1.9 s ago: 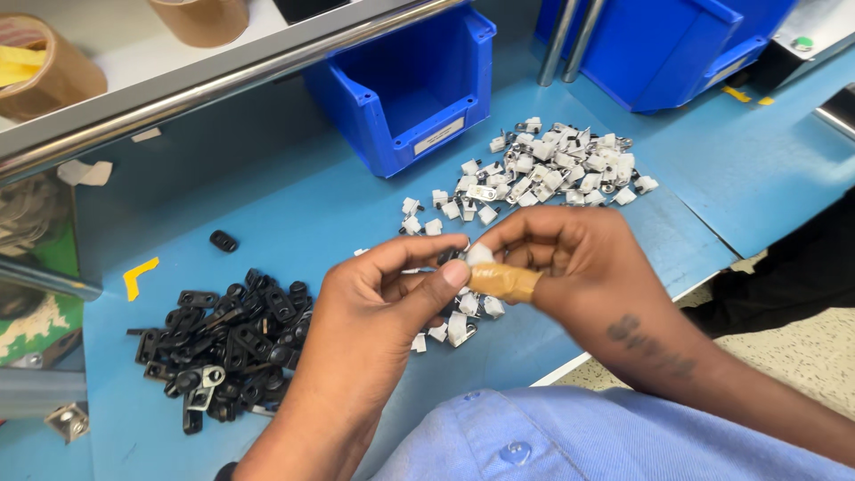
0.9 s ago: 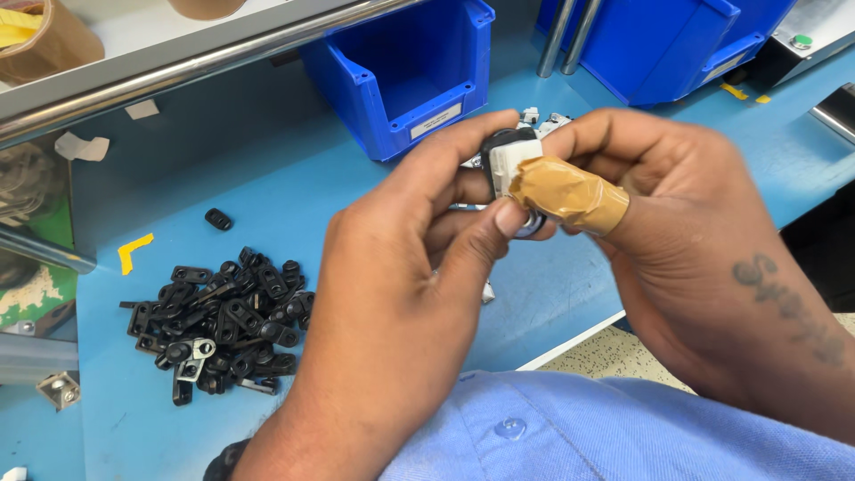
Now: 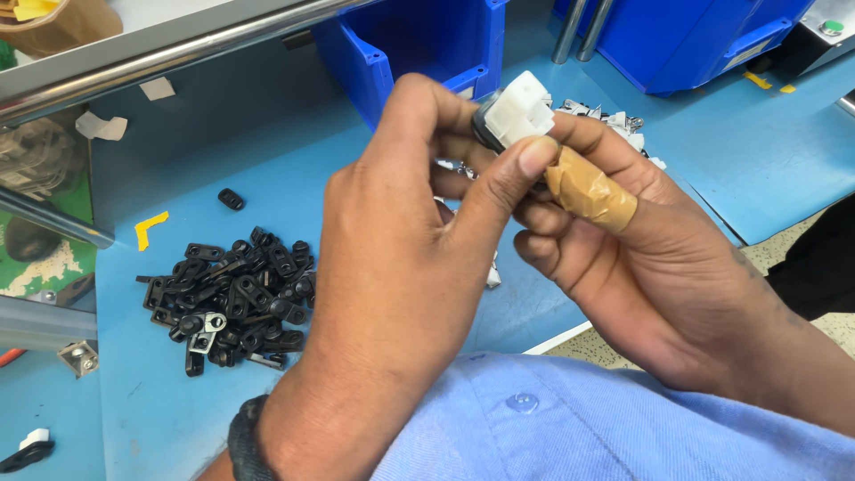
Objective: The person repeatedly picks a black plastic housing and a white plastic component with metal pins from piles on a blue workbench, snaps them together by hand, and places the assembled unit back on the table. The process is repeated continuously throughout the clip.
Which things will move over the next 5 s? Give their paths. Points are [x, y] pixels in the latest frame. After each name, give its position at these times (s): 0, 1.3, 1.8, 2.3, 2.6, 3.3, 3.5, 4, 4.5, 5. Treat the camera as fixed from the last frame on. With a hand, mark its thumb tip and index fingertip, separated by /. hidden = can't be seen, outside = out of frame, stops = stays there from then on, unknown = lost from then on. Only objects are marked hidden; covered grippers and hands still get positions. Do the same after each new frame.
black plastic housing: [489, 131] [416, 162] [336, 315] [128, 406] [9, 457] hidden hidden hidden hidden hidden
white component with metal pins: [518, 112] [368, 270] [308, 316] [32, 420] [10, 442] hidden hidden hidden hidden hidden
black plastic housing: hidden hidden hidden hidden hidden [349, 232] [419, 232] [468, 224] [490, 252] [571, 182]
white component with metal pins: hidden hidden hidden hidden [489, 249] [494, 226] [464, 231] [505, 209] [525, 227] [611, 149]
left hand: [542, 146]/[485, 134] [397, 171]/[414, 150] [322, 301]/[337, 298] [85, 394]/[31, 394] [316, 297]/[312, 270] [367, 233]/[345, 215] [444, 236]/[439, 215] [473, 232]/[473, 216] [508, 241]/[507, 219] [608, 202]/[573, 131]
right hand: [572, 166]/[531, 136] [468, 187]/[455, 189] [382, 310]/[365, 279] [477, 249]/[494, 245] [491, 254]/[492, 241] [498, 240]/[488, 222] [468, 246]/[461, 231] [502, 228]/[504, 198] [554, 271]/[525, 228] [630, 193]/[607, 156]

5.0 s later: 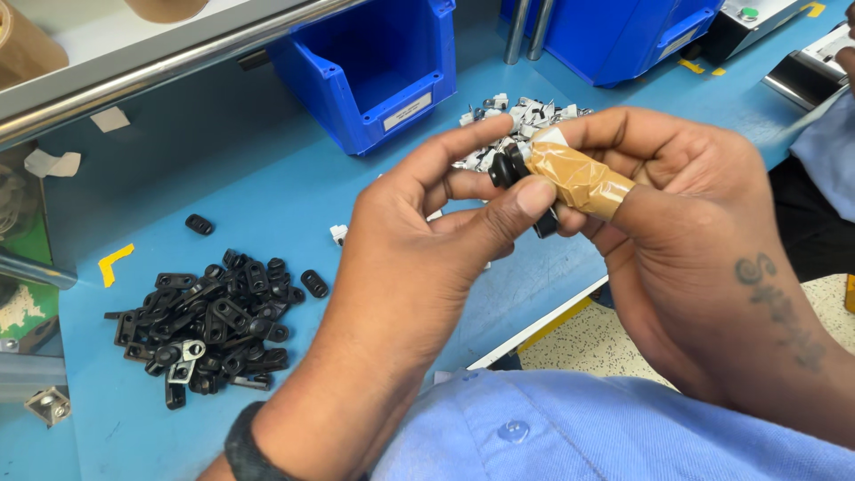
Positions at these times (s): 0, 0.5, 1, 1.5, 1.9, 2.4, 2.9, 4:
black plastic housing: [514, 176] [499, 144] [505, 149] [470, 156] [470, 154] [446, 162] [494, 159] [434, 167]
white component with metal pins: [546, 142] [516, 151] [505, 175] [491, 156] [503, 151] [481, 147] hidden [427, 188]
left hand: [547, 192]/[512, 127] [524, 201]/[513, 115] [512, 210]/[518, 140] [496, 196]/[486, 137] [521, 194]/[507, 110] [522, 171]/[492, 133] [503, 192]/[467, 197] [387, 156]/[415, 131]
right hand: [568, 181]/[545, 148] [543, 181]/[552, 138] [547, 165]/[523, 192] [535, 190]/[506, 185] [560, 195]/[520, 168] [551, 171]/[484, 155] [542, 166]/[498, 136] [429, 246]/[432, 157]

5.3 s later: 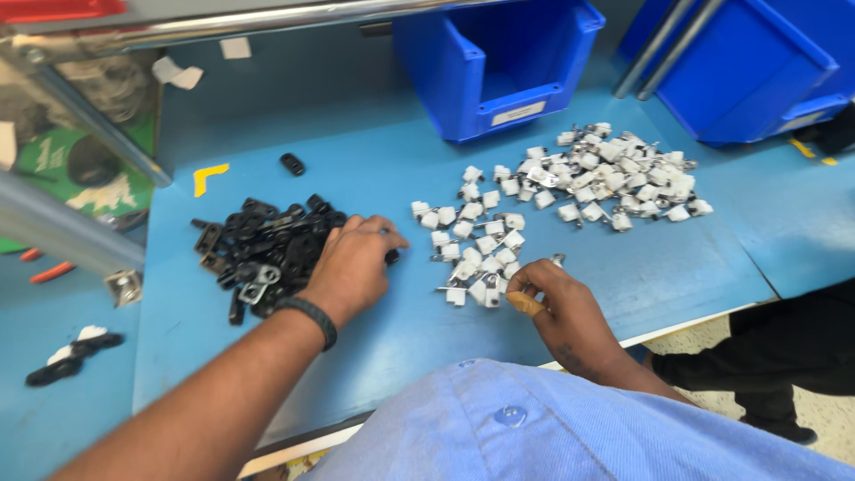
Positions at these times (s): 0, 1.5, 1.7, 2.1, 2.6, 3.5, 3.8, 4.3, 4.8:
black plastic housing: [391, 254] [593, 250] [626, 261] [649, 248] [747, 233] outside [827, 197] [768, 158] [752, 187]
white component with metal pins: hidden [617, 236] [656, 230] [686, 248] [766, 228] outside [808, 186] [811, 161] [801, 190]
left hand: [382, 265]/[409, 247] [612, 243]/[608, 223] [644, 265]/[642, 232] [673, 243]/[665, 215] [760, 257]/[769, 210] outside [817, 232]/[835, 176] [822, 200]/[761, 167] outside/[839, 175]
right hand: [516, 305]/[513, 294] [640, 249]/[623, 231] [662, 249]/[658, 219] [685, 271]/[694, 234] [789, 248]/[742, 228] outside/[850, 227] outside/[822, 224] outside/[789, 183] outside/[770, 176]

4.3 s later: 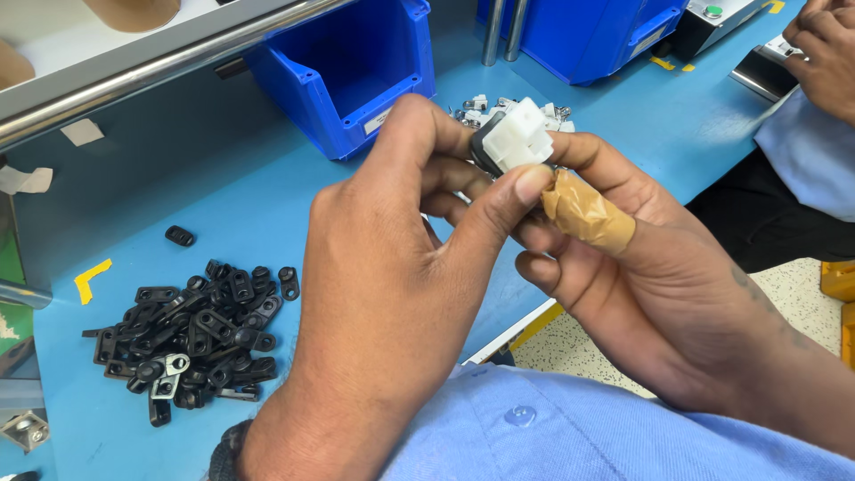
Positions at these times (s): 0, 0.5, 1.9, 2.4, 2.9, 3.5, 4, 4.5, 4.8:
black plastic housing: [485, 144] [486, 173] [402, 99] [246, 372] outside hidden hidden hidden hidden
white component with metal pins: [518, 138] [524, 165] [424, 140] [249, 349] hidden hidden hidden hidden hidden
black plastic housing: hidden hidden hidden hidden hidden hidden hidden [299, 305] [321, 268]
white component with metal pins: hidden hidden hidden hidden hidden [458, 266] [348, 284] [309, 283] [345, 266]
left hand: [528, 175]/[476, 156] [552, 180]/[515, 153] [384, 102]/[384, 87] [227, 368]/[258, 350] outside [262, 277]/[243, 267] [300, 294]/[306, 278] [288, 281]/[314, 264] [316, 269]/[335, 250]
right hand: [577, 189]/[528, 157] [595, 184]/[529, 148] [475, 122]/[452, 109] [275, 367]/[238, 331] [343, 307]/[356, 293] [466, 275]/[466, 256] [349, 290]/[354, 274] [316, 307]/[297, 269] [369, 294]/[352, 260]

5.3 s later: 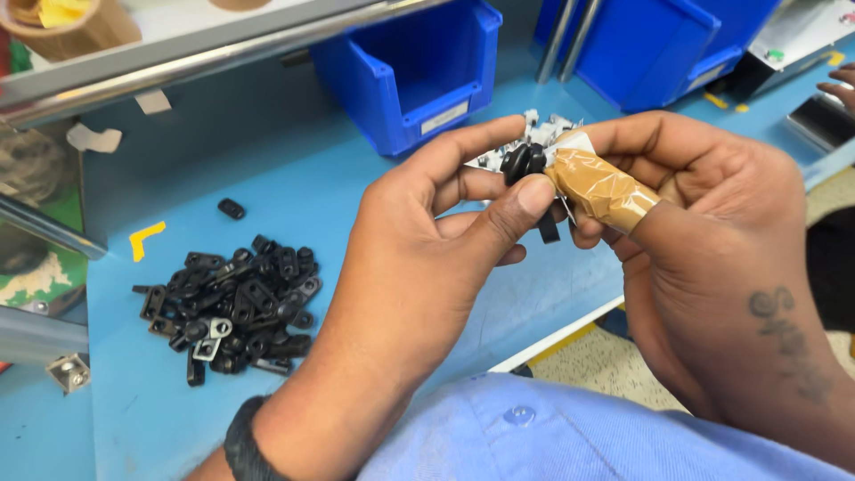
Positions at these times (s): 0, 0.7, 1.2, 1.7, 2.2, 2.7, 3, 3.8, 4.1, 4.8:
black plastic housing: [526, 171] [671, 73] [664, 92] [588, 191] [550, 223] [386, 249] [294, 238] [299, 329] [213, 335] [35, 444]
white component with metal pins: [572, 146] [696, 88] [717, 85] [661, 168] [597, 309] [390, 319] [297, 297] [292, 394] [187, 374] [34, 430]
left hand: [554, 193]/[533, 122] [646, 145]/[636, 65] [646, 132]/[613, 97] [608, 163]/[549, 127] [502, 211]/[466, 226] [362, 232]/[385, 210] [285, 215]/[321, 199] [319, 302]/[344, 257] [233, 289]/[283, 250] [31, 455]/[7, 459]
right hand: [590, 191]/[575, 147] [659, 113]/[630, 112] [654, 117]/[603, 127] [581, 169]/[503, 164] [569, 170]/[473, 136] [441, 208]/[424, 209] [375, 217]/[360, 232] [346, 268]/[350, 297] [285, 372]/[261, 277] [393, 316]/[400, 303]

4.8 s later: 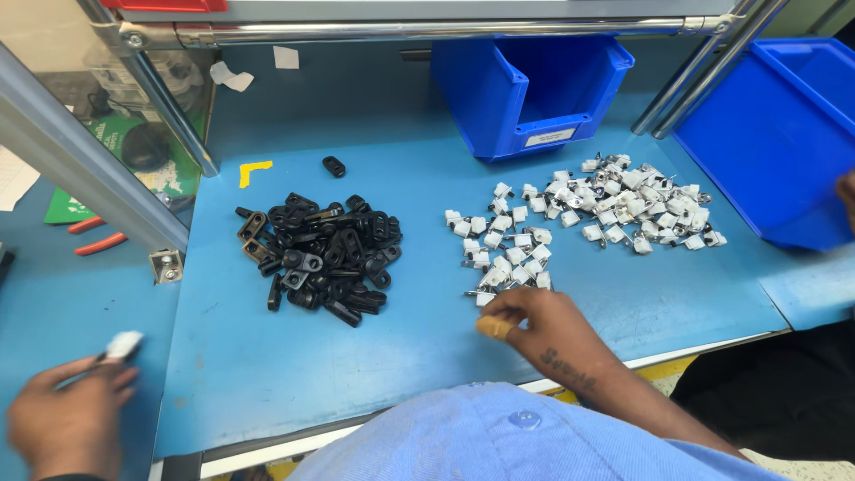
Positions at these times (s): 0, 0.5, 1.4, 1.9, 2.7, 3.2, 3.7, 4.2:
white component with metal pins: [124, 343] [113, 368] stops
black plastic housing: hidden [355, 273] [557, 276] [734, 222] outside [754, 134] [783, 165] [787, 176]
white component with metal pins: hidden [479, 283] [584, 272] [747, 203] outside [755, 152] [771, 160] [818, 173]
left hand: [112, 366]/[91, 364] [370, 286]/[364, 261] [566, 268]/[572, 254] [759, 233]/[720, 183] outside [771, 171]/[778, 113] [779, 185]/[780, 147] outside
right hand: [480, 324]/[483, 314] [472, 291]/[476, 279] [589, 292]/[593, 258] [770, 235]/[746, 207] outside [779, 146]/[755, 169] [818, 187]/[779, 182] outside/[790, 196]

